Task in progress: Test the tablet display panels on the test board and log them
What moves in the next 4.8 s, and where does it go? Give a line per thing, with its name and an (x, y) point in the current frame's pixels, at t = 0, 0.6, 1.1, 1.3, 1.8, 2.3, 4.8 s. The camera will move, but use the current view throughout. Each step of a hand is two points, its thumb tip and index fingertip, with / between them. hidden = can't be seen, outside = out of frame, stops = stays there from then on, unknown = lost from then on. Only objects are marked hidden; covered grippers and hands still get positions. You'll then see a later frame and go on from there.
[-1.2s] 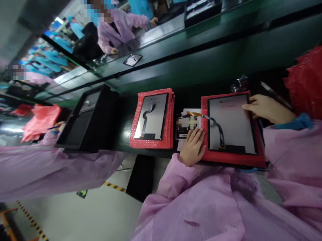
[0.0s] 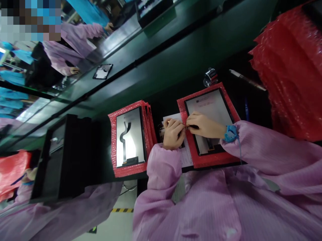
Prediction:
tablet display panel with black flex cable: (209, 119) (209, 119) (213, 123) (214, 123) (216, 118) (134, 131) (129, 137)
red bubble-wrap sleeve: (210, 127) (210, 127) (212, 126) (212, 126) (208, 122) (138, 139) (128, 141)
tablet display panel with black flex cable: (315, 15) (315, 15) (315, 15) (315, 15) (315, 15) (315, 15) (211, 123)
left hand: (184, 128)/(186, 131) (156, 124)/(151, 114) (209, 151)/(197, 134) (209, 150)/(191, 132) (197, 146)/(183, 134) (131, 167)/(124, 171) (196, 143)/(191, 137)
right hand: (188, 128)/(189, 131) (199, 99)/(199, 107) (218, 86)/(217, 87) (222, 80)/(218, 83) (235, 67)/(242, 62) (207, 96)/(205, 93) (207, 105)/(212, 103)

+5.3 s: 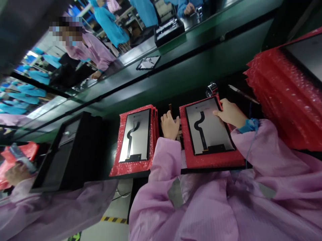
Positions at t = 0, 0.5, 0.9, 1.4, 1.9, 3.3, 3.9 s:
orange test board ribbon cable: (170, 109) (166, 108) (168, 109) (183, 118) (184, 126) (187, 127) (187, 127)
left hand: (177, 117)/(171, 111) (170, 109)/(170, 107) (171, 109)/(173, 108) (184, 117)/(187, 119) (187, 125)/(187, 129) (192, 125)/(191, 129) (192, 127)/(190, 131)
right hand: (214, 112)/(218, 104) (200, 128)/(199, 110) (200, 127)/(195, 112) (198, 111)/(190, 122) (193, 126)/(196, 129) stops

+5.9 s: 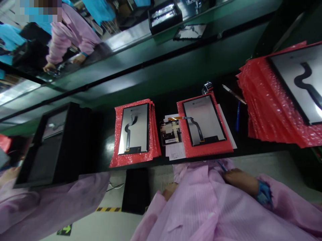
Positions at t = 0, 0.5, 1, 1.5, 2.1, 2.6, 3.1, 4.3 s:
tablet display panel with black flex cable: (204, 120) (204, 120) (204, 120) (204, 119) (204, 120) (203, 120) (193, 119) (179, 120)
right hand: (226, 181)/(225, 184) (219, 173)/(216, 174) (228, 177)/(227, 182) (218, 132)/(219, 123) (220, 132)/(219, 126) (217, 130)/(219, 124) (204, 138)/(198, 126) (179, 153)/(174, 139)

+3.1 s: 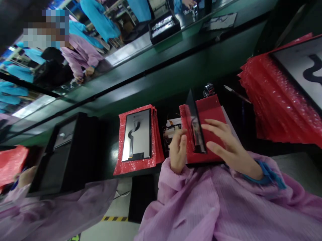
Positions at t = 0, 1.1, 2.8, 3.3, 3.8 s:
tablet display panel with black flex cable: (195, 123) (181, 124) (183, 123) (181, 125) (177, 128)
left hand: (184, 135)/(188, 130) (178, 127)/(185, 118) unknown
right hand: (207, 142)/(200, 129) (183, 158)/(177, 144) (186, 162)/(178, 146) (187, 166)/(175, 148) (189, 157)/(182, 134)

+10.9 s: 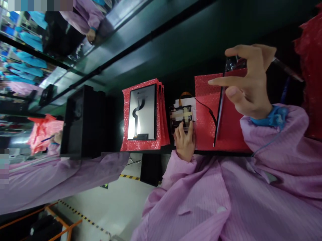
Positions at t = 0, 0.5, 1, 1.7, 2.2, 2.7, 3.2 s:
tablet display panel with black flex cable: (221, 102) (259, 106) (243, 107) (227, 108) stops
orange test board ribbon cable: (185, 94) (185, 94) (185, 94) (190, 114) (191, 111) (192, 112) (177, 89)
left hand: (193, 131)/(191, 122) (204, 140)/(204, 126) (201, 139)/(203, 126) (196, 114)/(196, 118) (196, 113)/(197, 118) (196, 112)/(196, 117) (196, 122)/(185, 110)
right hand: (227, 86)/(208, 86) (277, 104)/(291, 78) unknown

